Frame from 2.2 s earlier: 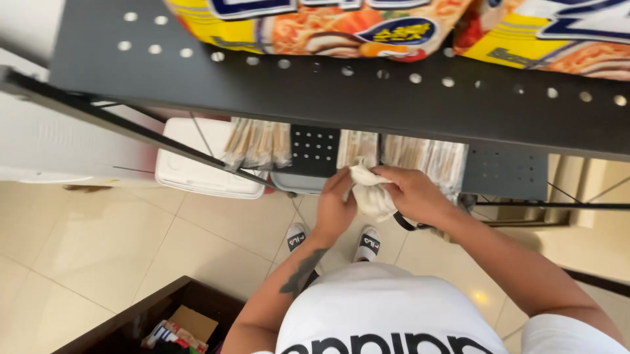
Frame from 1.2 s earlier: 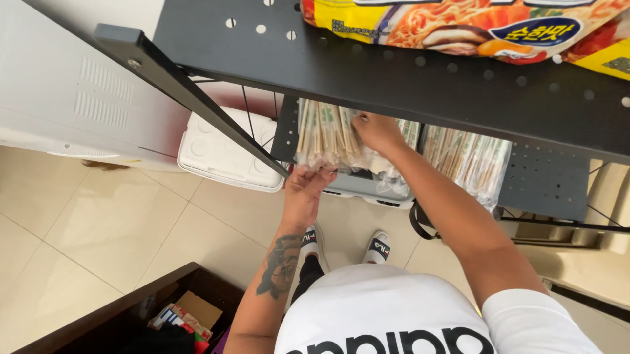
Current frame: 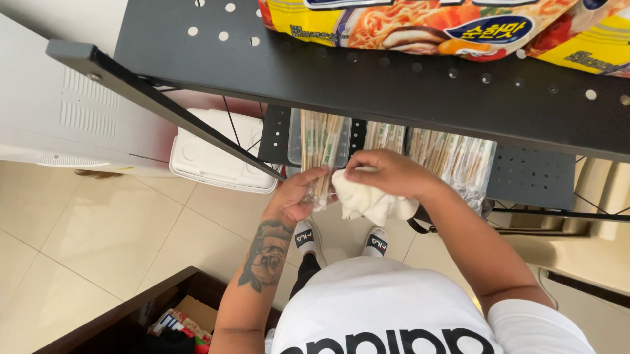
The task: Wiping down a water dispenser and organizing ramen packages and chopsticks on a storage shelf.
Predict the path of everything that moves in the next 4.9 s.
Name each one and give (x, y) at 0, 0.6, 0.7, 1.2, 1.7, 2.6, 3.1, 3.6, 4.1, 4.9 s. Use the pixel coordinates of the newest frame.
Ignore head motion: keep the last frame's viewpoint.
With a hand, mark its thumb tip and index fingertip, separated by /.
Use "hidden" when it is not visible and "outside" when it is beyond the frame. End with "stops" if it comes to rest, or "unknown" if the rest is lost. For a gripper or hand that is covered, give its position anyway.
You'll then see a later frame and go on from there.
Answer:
white cleaning cloth: (372, 200) (379, 171) (380, 183) (343, 175) (433, 155) (423, 143) (390, 213) (423, 162) (375, 200) (367, 180)
clear plastic container: (319, 139) (319, 139) (319, 139) (319, 139) (319, 139) (319, 139) (319, 139) (319, 139) (319, 139) (333, 139)
bundle of wrapped chopsticks: (320, 153) (315, 158) (323, 162) (378, 167) (361, 182) (357, 182) (328, 167) (364, 170) (315, 170) (279, 143)
left hand: (327, 165)/(331, 173) (330, 183)/(327, 184) (336, 192)/(333, 187) (379, 222)/(361, 194) (368, 228)/(363, 212) (368, 223)/(372, 201) (352, 182)/(347, 169) (370, 207)/(351, 186) (340, 195)/(343, 181) (301, 166)/(282, 152)
right hand: (353, 175)/(349, 178) (383, 147)/(376, 137) (375, 149)/(367, 144) (354, 192)/(359, 166) (464, 126)/(468, 122) (419, 139)/(410, 134) (412, 212)/(397, 197) (380, 173)/(366, 147) (388, 192)/(384, 166) (351, 148)/(358, 140)

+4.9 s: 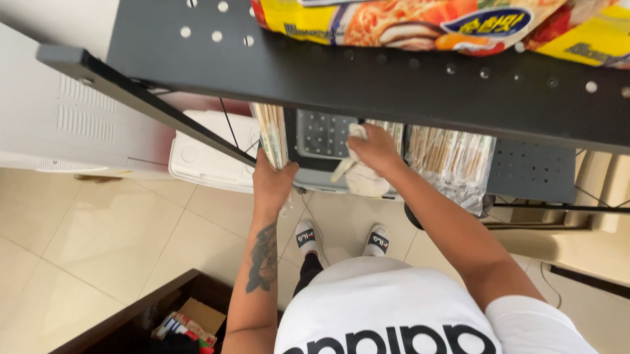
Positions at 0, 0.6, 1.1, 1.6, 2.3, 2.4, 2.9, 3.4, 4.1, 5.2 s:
white cleaning cloth: (362, 175) (406, 180) (397, 178) (401, 159) (350, 155) (359, 154) (424, 223) (369, 173) (337, 157) (341, 191)
clear plastic container: (327, 135) (375, 148) (369, 162) (341, 166) (362, 168) (363, 168) (390, 195) (375, 180) (354, 175) (355, 178)
bundle of wrapped chopsticks: (273, 140) (302, 128) (303, 140) stops
left hand: (295, 163)/(276, 150) (320, 134)/(283, 120) (335, 140)/(315, 117) (319, 168)/(319, 139) (342, 190)/(326, 147) (349, 193)/(325, 146) (373, 231)/(361, 176) (345, 195)/(324, 160) (338, 194)/(312, 158) (329, 188)/(316, 154)
right hand: (346, 143)/(353, 136) (399, 152)/(401, 151) (385, 177)/(391, 164) (407, 158)/(427, 122) (361, 165)/(355, 154) (363, 187)/(345, 179) (437, 219)/(418, 218) (354, 209)/(343, 186) (337, 185)/(338, 153) (358, 206)/(342, 190)

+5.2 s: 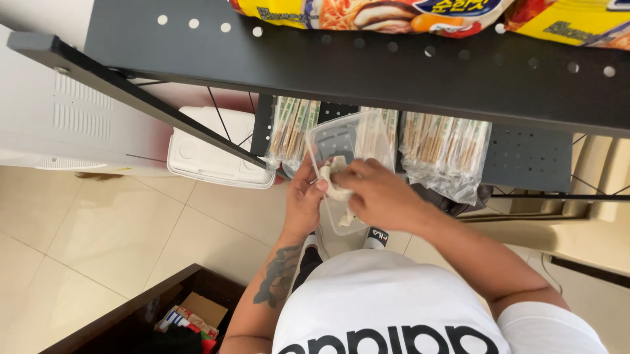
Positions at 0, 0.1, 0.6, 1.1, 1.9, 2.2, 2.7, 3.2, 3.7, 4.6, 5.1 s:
white cleaning cloth: (338, 183) (339, 166) (352, 213) (350, 188) (375, 188) (434, 156) (422, 184) (373, 168) (364, 167) (377, 170) (380, 169)
clear plastic container: (350, 169) (350, 170) (347, 164) (355, 157) (332, 163) (362, 190) (357, 182) (339, 129) (329, 126) stops
left hand: (325, 180)/(312, 147) (326, 183)/(311, 146) (337, 185)/(304, 146) (354, 190)/(311, 147) (300, 161)/(308, 153) (331, 174)/(332, 161) (355, 197)/(361, 192) (310, 143)/(296, 110) (309, 136)/(299, 113) (279, 130)/(276, 124) (274, 133)/(264, 119)
right hand: (354, 197)/(338, 181) (358, 181)/(335, 152) (352, 200)/(359, 191) (338, 202)/(333, 158) (364, 197)/(358, 176) (431, 142)/(425, 135) (404, 181)/(401, 167) (363, 151)/(372, 137) (355, 143)/(368, 143) (375, 139)/(381, 140) (385, 138)/(382, 146)

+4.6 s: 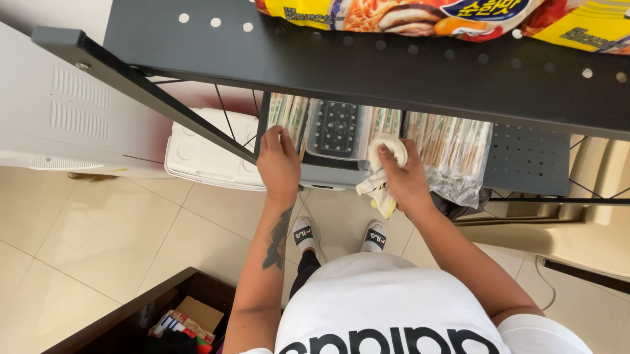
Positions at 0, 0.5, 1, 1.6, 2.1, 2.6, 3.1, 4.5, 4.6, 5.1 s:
white cleaning cloth: (383, 175) (386, 173) (371, 181) (365, 178) (364, 172) (368, 158) (412, 141) (373, 213) (373, 209) (374, 204)
wrapped wooden chopsticks: hidden (276, 116) (337, 130) (330, 140) stops
two wrapped chopstick pairs: hidden hidden hidden hidden hidden (287, 124) (348, 157) (347, 153) (349, 152) (344, 138)
left hand: (285, 134)/(282, 128) (280, 137)/(270, 122) (336, 152)/(316, 133) (286, 153)/(282, 138) (288, 145)/(281, 125) (283, 145)/(282, 129) (311, 200)/(319, 183) (334, 195)/(339, 198) (335, 193)/(340, 197) (329, 184)/(324, 181)
right hand: (381, 143)/(387, 145) (392, 143)/(388, 151) (373, 154)/(371, 158) (362, 168)/(366, 150) (362, 160)/(365, 145) (375, 146)/(374, 124) (425, 128)/(433, 93) (354, 172)/(355, 169) (355, 169)/(355, 169) (361, 175)/(359, 169)

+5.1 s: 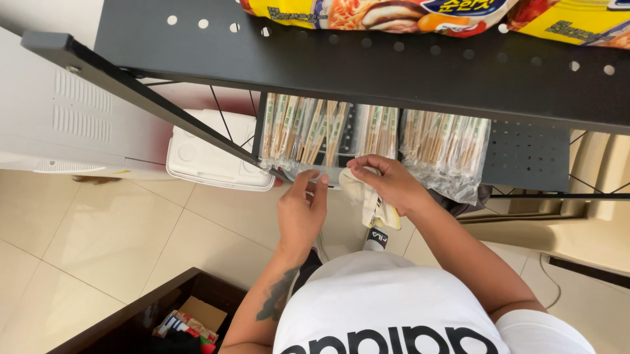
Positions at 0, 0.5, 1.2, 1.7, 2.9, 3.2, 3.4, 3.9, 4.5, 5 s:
white cleaning cloth: (368, 199) (353, 196) (356, 193) (351, 194) (404, 139) (371, 165) (369, 169) (357, 179) (355, 185) (383, 191)
left hand: (322, 178)/(317, 176) (329, 181)/(310, 152) (292, 158)/(284, 146) (284, 145)/(280, 142) (290, 176)/(292, 170) (318, 161)/(312, 158) (314, 162)/(311, 159) (292, 159)/(284, 145) (283, 148)/(282, 149) (276, 144)/(275, 143)
right hand: (354, 169)/(352, 164) (337, 183)/(331, 157) (346, 179)/(335, 163) (342, 182)/(331, 167) (401, 120)/(413, 95) (372, 151)/(369, 125) (362, 158)/(366, 130) (353, 171)/(349, 141) (351, 177)/(350, 148) (380, 186)/(378, 156)

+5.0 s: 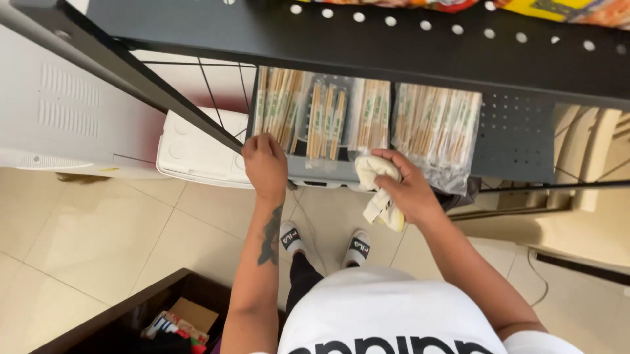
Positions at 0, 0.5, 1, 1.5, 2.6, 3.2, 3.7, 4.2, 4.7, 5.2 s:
white cleaning cloth: (379, 187) (369, 190) (366, 192) (343, 181) (357, 194) (365, 187) (348, 203) (314, 228) (326, 169) (380, 149)
wrapped wooden chopsticks: hidden hidden hidden (286, 110) (321, 133) (334, 120) (334, 120) (334, 120) (334, 120) hidden
wrapped wooden chopsticks: hidden hidden hidden hidden hidden hidden hidden (306, 116) (308, 119) (332, 144)
left hand: (273, 141)/(272, 140) (279, 153)/(275, 145) (272, 150)/(271, 147) (273, 150)/(279, 146) (331, 169)/(320, 162) (315, 144)/(301, 129) (295, 155)/(289, 141) (290, 151)/(288, 144) (286, 157)/(298, 154) (308, 175)/(321, 177)
right hand: (376, 181)/(374, 152) (366, 181)/(367, 153) (363, 182)/(367, 154) (337, 173)/(339, 139) (335, 158)/(335, 155) (352, 164)/(359, 140) (340, 190)/(340, 176) (308, 217)/(300, 191) (326, 178)/(319, 146) (390, 134)/(388, 104)

